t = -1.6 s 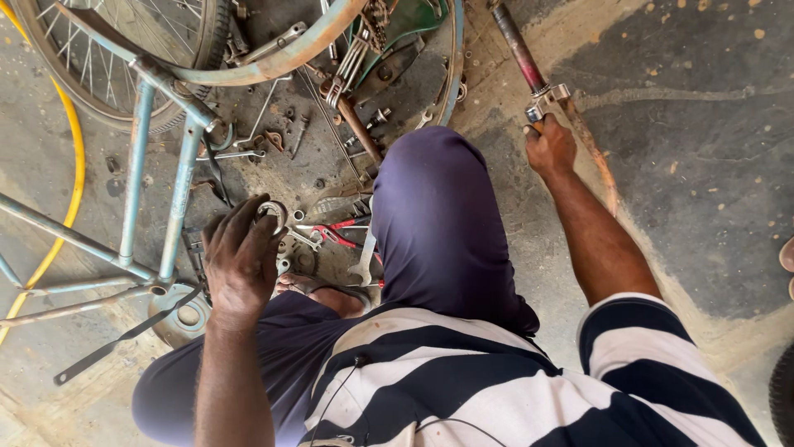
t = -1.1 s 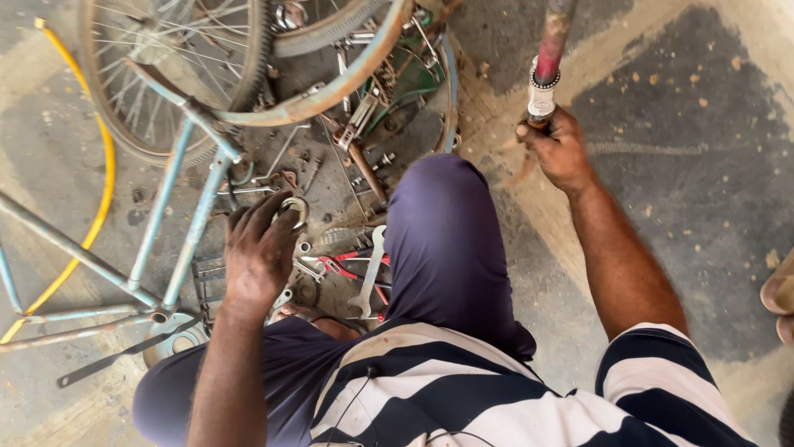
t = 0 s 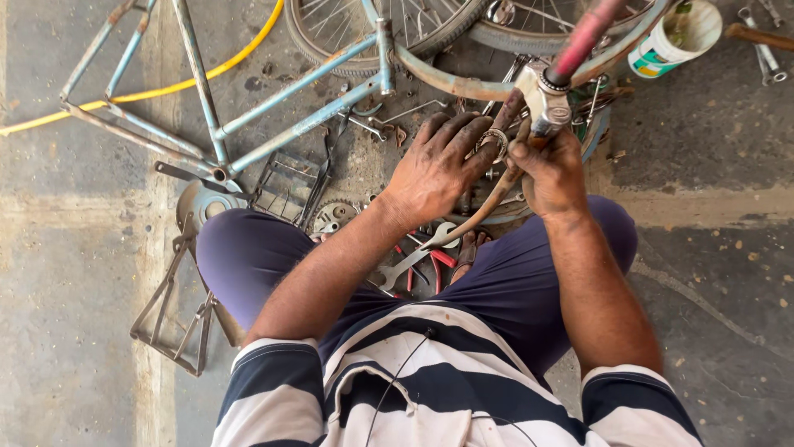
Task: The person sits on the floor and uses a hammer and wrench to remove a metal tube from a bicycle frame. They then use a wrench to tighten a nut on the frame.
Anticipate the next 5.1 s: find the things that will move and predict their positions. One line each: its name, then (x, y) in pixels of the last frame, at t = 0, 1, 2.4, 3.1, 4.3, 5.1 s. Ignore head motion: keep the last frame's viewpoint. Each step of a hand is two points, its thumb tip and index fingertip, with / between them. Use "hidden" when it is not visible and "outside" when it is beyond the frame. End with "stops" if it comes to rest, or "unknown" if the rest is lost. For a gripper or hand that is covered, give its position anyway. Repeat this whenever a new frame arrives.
rusty bicycle fork with red tube: (543, 99) (523, 110) (513, 115) (500, 122) (488, 125) (471, 133)
metal headset bearing rings: (494, 145) (483, 163) (476, 161) (471, 160) (454, 163) (466, 183)
left hand: (472, 176)/(495, 139) (474, 173)/(482, 144) (471, 154)/(478, 154) (467, 158)/(469, 156) (454, 160)/(456, 158) (465, 184)/(465, 173)
right hand: (516, 144)/(523, 132) (496, 155)/(504, 146) (484, 162)/(494, 153) (498, 147)/(480, 128) (486, 142)/(467, 145) (517, 120)/(447, 140)

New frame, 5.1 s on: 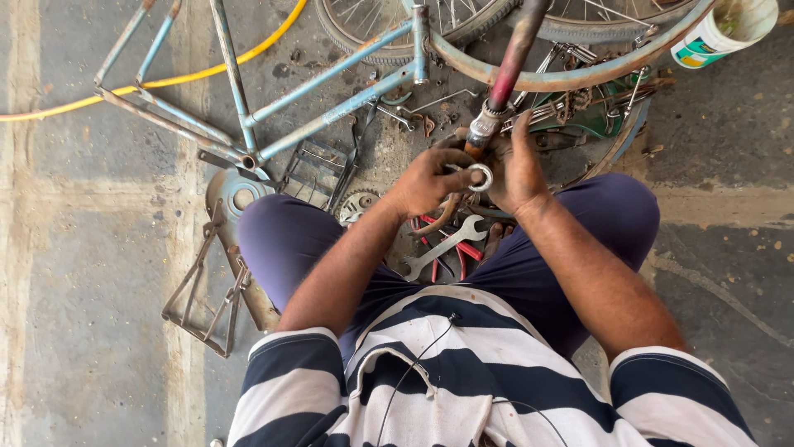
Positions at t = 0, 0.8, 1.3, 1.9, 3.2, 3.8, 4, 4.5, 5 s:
rusty bicycle fork with red tube: (485, 127) (473, 136) (454, 134) (451, 137) (456, 126) (452, 117) (424, 122) (414, 144) (389, 182)
metal headset bearing rings: (479, 178) (486, 175) (479, 168) (484, 174) (463, 198) (505, 200) (738, 191) (653, 204) (646, 178)
left hand: (478, 179)/(478, 168) (481, 174)/(478, 170) (477, 170)/(475, 160) (459, 157)/(467, 163) (440, 149)/(477, 146) (462, 153)/(455, 143) (433, 147)/(416, 127) (412, 162)/(408, 158) (394, 212)/(386, 193)
right hand: (533, 115)/(461, 134) (528, 136)/(476, 131) (490, 160)/(477, 163) (495, 158)/(475, 159) (484, 180)/(464, 172) (528, 175)/(505, 180) (769, 192)/(732, 195) (667, 193)/(658, 192) (687, 178)/(670, 188)

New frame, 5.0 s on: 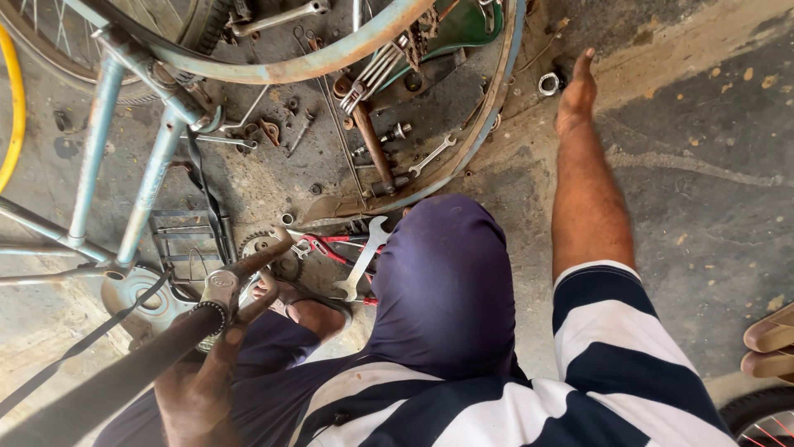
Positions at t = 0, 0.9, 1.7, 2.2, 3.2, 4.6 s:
rusty bicycle fork with red tube: (218, 302) (250, 201) (238, 223) (244, 221) (106, 257) (92, 263)
large silver open-ended wrench: (363, 260) (363, 260) (363, 260) (363, 260) (376, 249) (223, 75)
left hand: (241, 332)/(222, 316) (278, 221)/(245, 192) (280, 236)/(256, 210) (286, 234)/(263, 207) (117, 257)/(112, 248) (100, 255)/(96, 255)
right hand: (591, 49)/(584, 57) (364, 173)/(348, 105) (241, 248)/(206, 185) (247, 243)/(218, 190) (391, 247)/(386, 243) (286, 43)/(308, 34)

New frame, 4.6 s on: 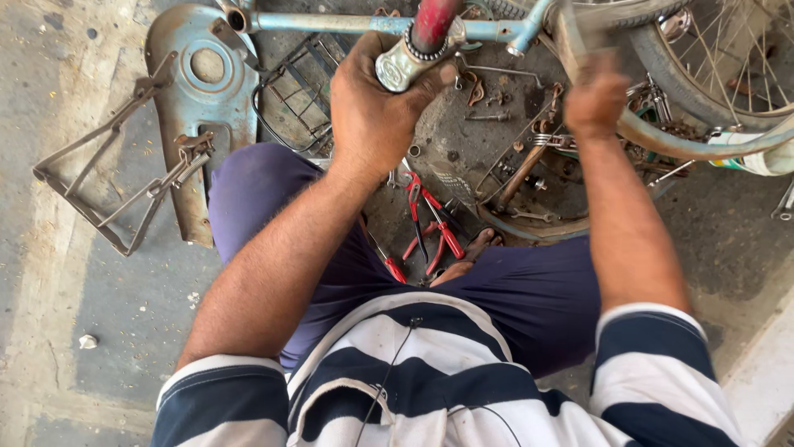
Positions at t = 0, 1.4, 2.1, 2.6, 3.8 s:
large silver open-ended wrench: (571, 43) (535, 65) (563, 35) (522, 60) (544, 32)
left hand: (452, 72)/(419, 53) (451, 72)/(413, 58) (447, 84)/(412, 66) stops
right hand: (576, 62)/(582, 72) (554, 73)/(562, 84) (559, 68)/(565, 76) (531, 62)/(551, 76) (557, 49)/(568, 38)

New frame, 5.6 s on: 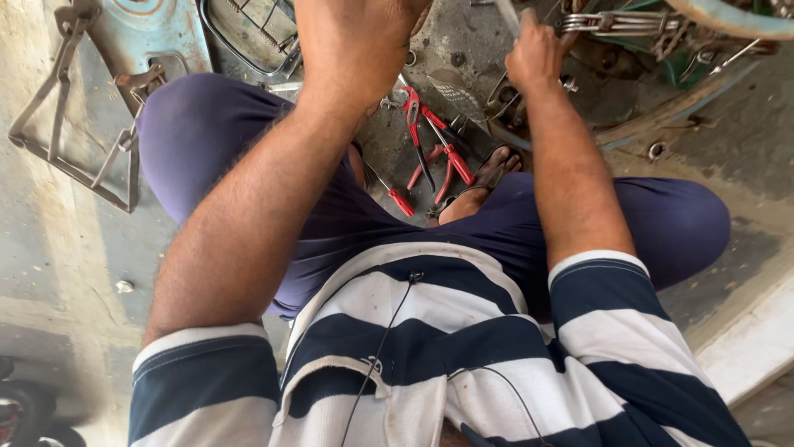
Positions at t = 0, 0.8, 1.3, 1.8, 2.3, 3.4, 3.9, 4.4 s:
large silver open-ended wrench: (509, 17) (469, 83) stops
left hand: (405, 2)/(405, 3) outside outside outside outside outside (475, 41)/outside (487, 44)/outside
right hand: (522, 45)/(529, 20) (463, 56)/(467, 62) (476, 50)/(480, 57) (492, 53)/(496, 62) (493, 54)/(496, 62) outside unknown

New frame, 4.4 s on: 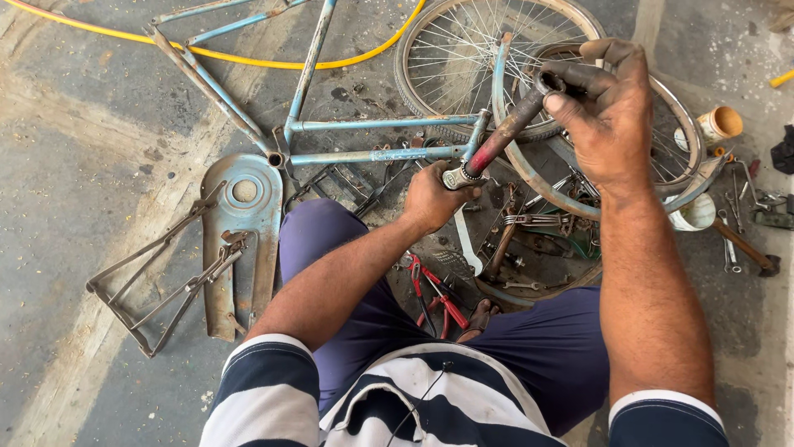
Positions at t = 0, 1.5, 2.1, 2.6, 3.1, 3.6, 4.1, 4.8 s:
rusty bicycle fork with red tube: (462, 178) (461, 169) (490, 153) (489, 159) (455, 137) (438, 133) (451, 136) (457, 136)
large silver open-ended wrench: (465, 240) (465, 240) (465, 240) (465, 240) (442, 229) (459, 218) (501, 158) (536, 147)
left hand: (478, 195)/(459, 179) (477, 187)/(465, 162) (446, 148)/(463, 116) (468, 189)/(460, 163) (446, 165)/(434, 152) (429, 155)/(423, 154) (445, 160)/(435, 154) (447, 163)/(439, 159)
right hand: (552, 98)/(588, 58) (465, 216)/(467, 194) (544, 177)/(557, 167) (549, 119)/(578, 98) (435, 240)/(450, 227) (450, 231)/(462, 230) (505, 174)/(514, 190) (545, 170)/(541, 171)

